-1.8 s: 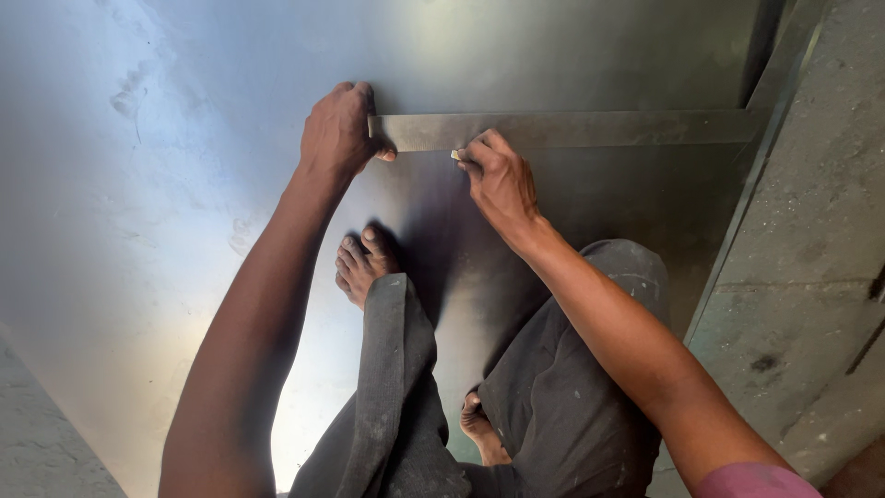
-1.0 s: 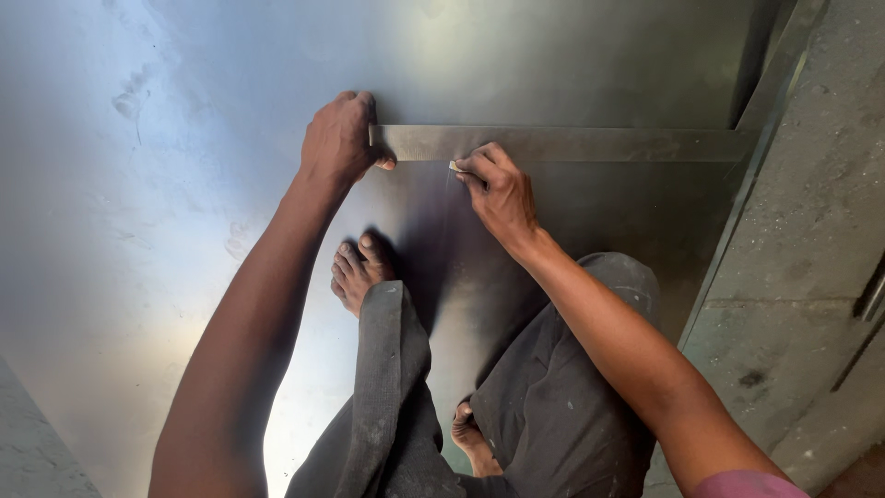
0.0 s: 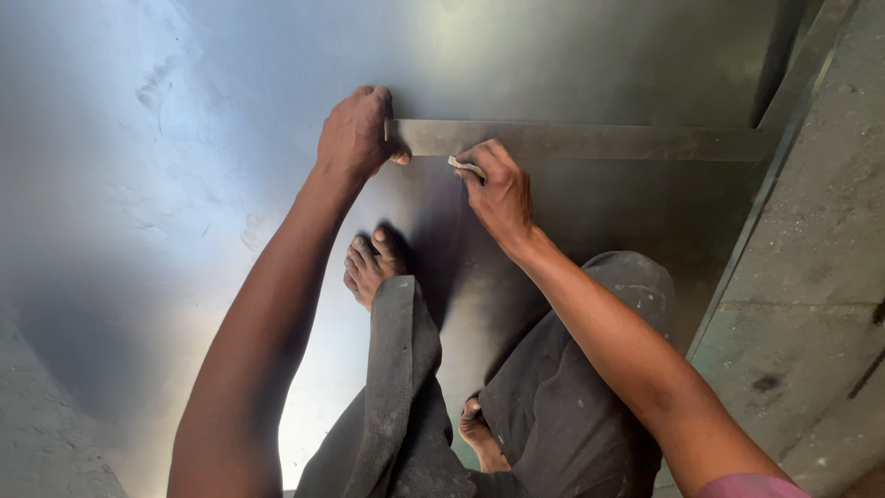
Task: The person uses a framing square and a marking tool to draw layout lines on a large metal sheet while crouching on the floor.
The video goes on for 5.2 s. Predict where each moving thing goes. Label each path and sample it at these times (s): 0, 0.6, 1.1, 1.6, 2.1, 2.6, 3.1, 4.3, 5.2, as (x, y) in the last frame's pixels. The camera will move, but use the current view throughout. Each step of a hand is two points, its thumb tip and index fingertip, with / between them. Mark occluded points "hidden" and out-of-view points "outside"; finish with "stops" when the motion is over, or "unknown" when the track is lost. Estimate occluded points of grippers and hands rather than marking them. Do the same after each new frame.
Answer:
steel framing square: (567, 141) (568, 141) (568, 141) (568, 140) (569, 140) (568, 141) (495, 138) (334, 135) (331, 134)
small yellowish marking tool: (463, 166) (461, 195) (457, 161) (441, 166) (450, 232) (435, 161) (490, 207) (430, 164) (434, 166)
left hand: (400, 163)/(384, 116) (407, 154)/(387, 107) (402, 164)/(386, 120) (403, 161)/(386, 115) (403, 157)/(387, 111) (405, 160)/(389, 114) (331, 107)/(322, 76) (267, 159)/(235, 117) (269, 156)/(235, 115)
right hand: (458, 169)/(460, 159) (455, 206)/(464, 205) (464, 170)/(465, 168) (435, 171)/(437, 159) (449, 252)/(447, 245) (437, 170)/(438, 162) (488, 209)/(481, 207) (430, 174)/(431, 161) (429, 173)/(431, 162)

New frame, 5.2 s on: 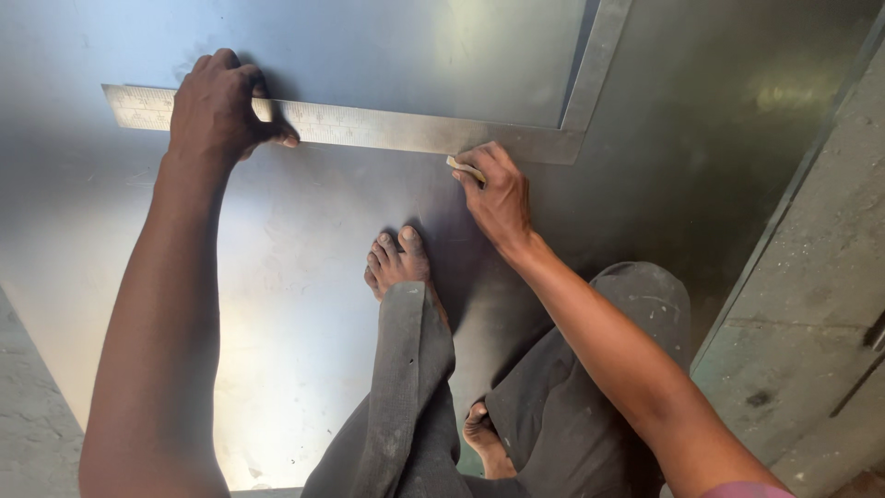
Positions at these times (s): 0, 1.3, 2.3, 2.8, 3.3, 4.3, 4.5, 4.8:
small yellowish marking tool: (463, 167) (456, 228) (447, 160) (452, 239) (444, 157) (448, 225) (452, 186) (434, 157)
right hand: (457, 174)/(460, 163) (457, 239)/(454, 232) (442, 168)/(446, 155) (455, 250)/(449, 246) (443, 166)/(444, 156) (452, 224)/(446, 224) (448, 197)/(447, 185) (432, 165)/(434, 151)

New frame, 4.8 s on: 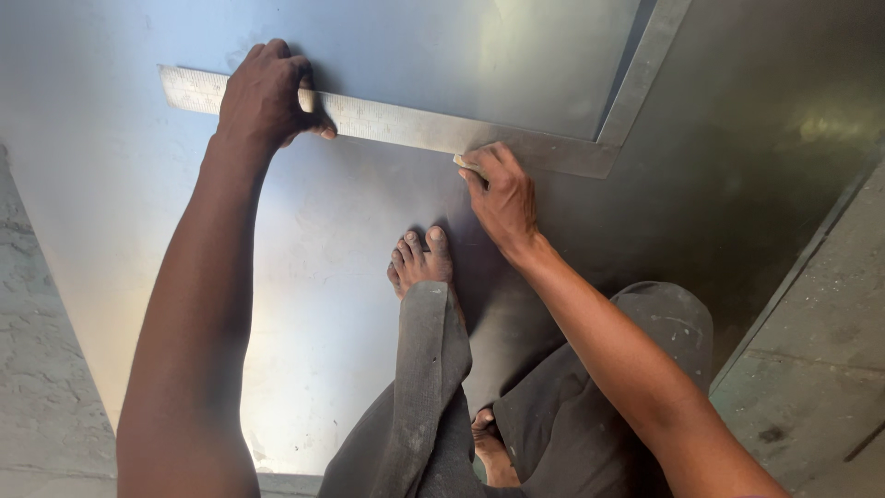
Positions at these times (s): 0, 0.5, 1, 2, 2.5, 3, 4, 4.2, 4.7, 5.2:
small yellowish marking tool: (466, 163) (463, 161) (467, 184) (467, 164) (466, 160) (454, 163) (452, 218) (451, 162) (445, 156) (432, 154)
right hand: (463, 171)/(466, 158) (468, 167)/(467, 158) (466, 199)/(466, 188) (469, 175)/(470, 161) (466, 182)/(467, 180) (452, 175)/(454, 160) (454, 224)/(449, 219) (449, 171)/(447, 164) (448, 163)/(449, 157) (428, 161)/(429, 149)

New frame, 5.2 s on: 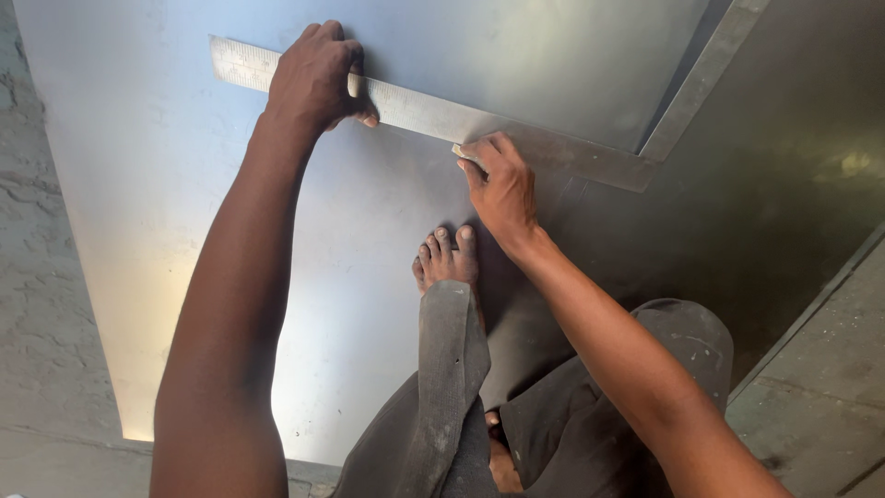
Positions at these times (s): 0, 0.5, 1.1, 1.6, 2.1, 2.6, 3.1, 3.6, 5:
steel framing square: (438, 118) (436, 118) (438, 119) (438, 118) (440, 120) (440, 119) (440, 120) (378, 67) (280, 77)
small yellowish marking tool: (466, 154) (456, 220) (462, 150) (447, 217) (450, 148) (443, 210) (445, 147) (685, 247) (506, 223)
left hand: (368, 128)/(357, 72) (366, 124)/(355, 71) (370, 126)/(358, 70) (374, 127)/(361, 68) (372, 127)/(360, 71) (371, 123)/(357, 71) (375, 126)/(362, 73) (320, 82)/(290, 11) (97, 70)/(74, 5)
right hand: (462, 161)/(464, 148) (456, 217)/(454, 214) (463, 156)/(462, 148) (448, 203)/(443, 203) (445, 155)/(448, 143) (444, 209)/(440, 209) (446, 162)/(442, 160) (690, 230)/(687, 231) (498, 214)/(509, 209)

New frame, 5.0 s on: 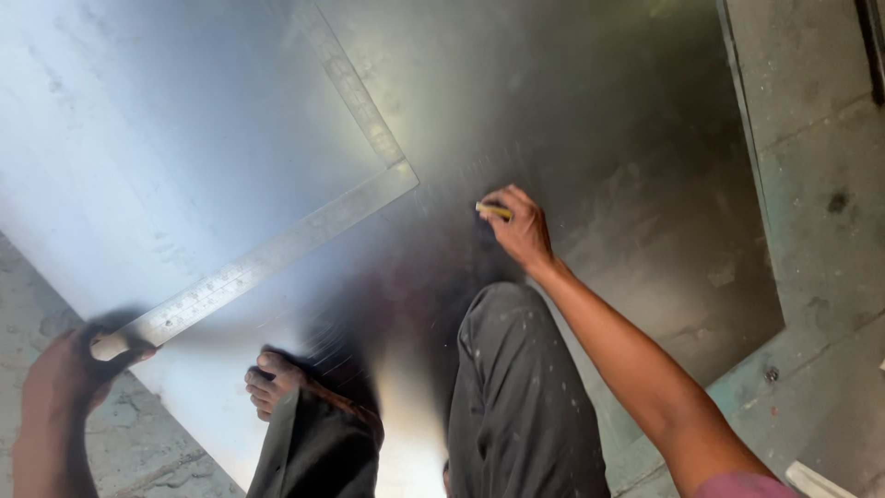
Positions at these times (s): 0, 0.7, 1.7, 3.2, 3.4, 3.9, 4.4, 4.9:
steel framing square: (270, 259) (271, 263) (255, 261) (251, 263) (252, 261) (260, 251) (243, 262) (244, 260)
small yellowish marking tool: (494, 210) (484, 172) (393, 241) (406, 235) (410, 231) (281, 287) (171, 323) (163, 326)
left hand: (157, 353)/(113, 326) (168, 349)/(115, 339) (125, 345)/(80, 323) (121, 355)/(90, 335) (120, 353)/(92, 333) (118, 345)/(74, 320) (123, 347)/(82, 322) (128, 346)/(83, 317)
right hand: (484, 210)/(487, 200) (474, 178)/(476, 171) (391, 244)/(397, 246) (403, 236)/(411, 237) (406, 235)/(412, 235) (275, 289)/(271, 284) (175, 329)/(165, 320) (166, 329)/(159, 323)

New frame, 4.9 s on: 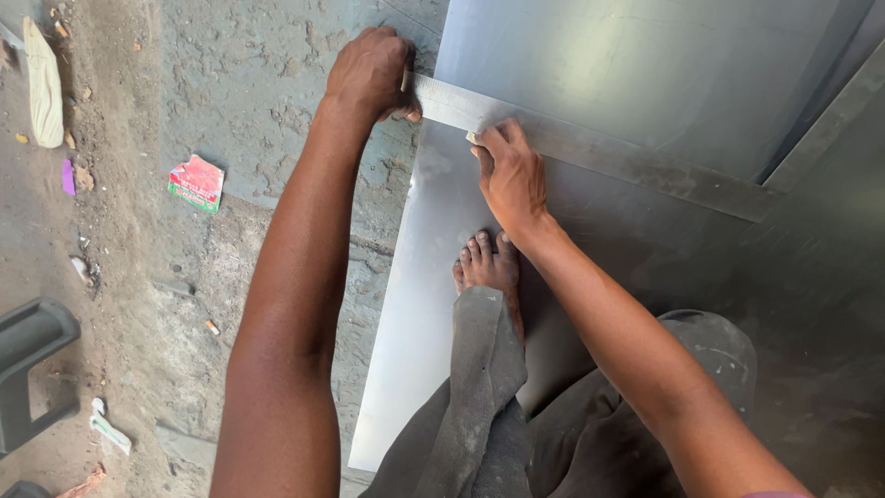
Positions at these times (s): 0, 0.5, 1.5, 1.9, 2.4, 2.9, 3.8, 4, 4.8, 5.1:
small yellowish marking tool: (474, 138) (480, 152) (473, 138) (461, 132) (469, 136) (469, 163) (450, 128) (452, 228) (455, 192) (460, 134)
right hand: (474, 143)/(475, 134) (469, 166)/(470, 161) (463, 143)/(469, 130) (461, 137)/(462, 128) (458, 140)/(463, 127) (460, 166)/(460, 162) (448, 129)/(450, 125) (431, 230)/(434, 219) (448, 159)/(457, 166) (450, 136)/(457, 124)

